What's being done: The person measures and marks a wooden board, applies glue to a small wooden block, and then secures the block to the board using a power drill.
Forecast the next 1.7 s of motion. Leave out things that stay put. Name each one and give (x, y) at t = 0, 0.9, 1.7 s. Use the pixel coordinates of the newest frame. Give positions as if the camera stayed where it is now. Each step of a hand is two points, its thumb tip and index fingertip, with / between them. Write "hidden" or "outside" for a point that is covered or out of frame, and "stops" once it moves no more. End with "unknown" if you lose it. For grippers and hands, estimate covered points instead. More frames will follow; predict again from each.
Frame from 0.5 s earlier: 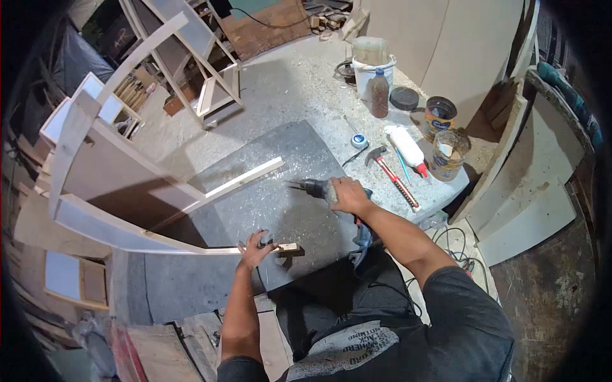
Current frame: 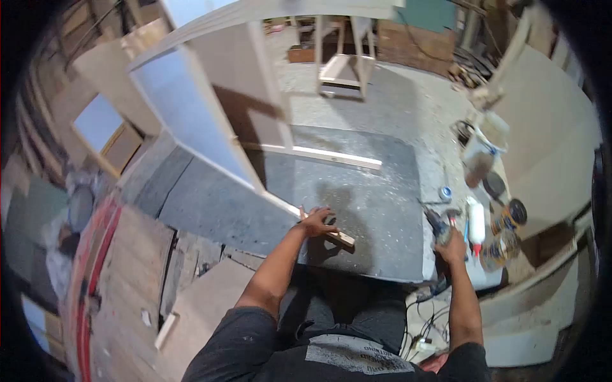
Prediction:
blue and black power drill: (443, 235) (448, 233) (459, 255)
right hand: (436, 247)/(453, 227) (439, 248)/(460, 228) (438, 322)/(455, 315)

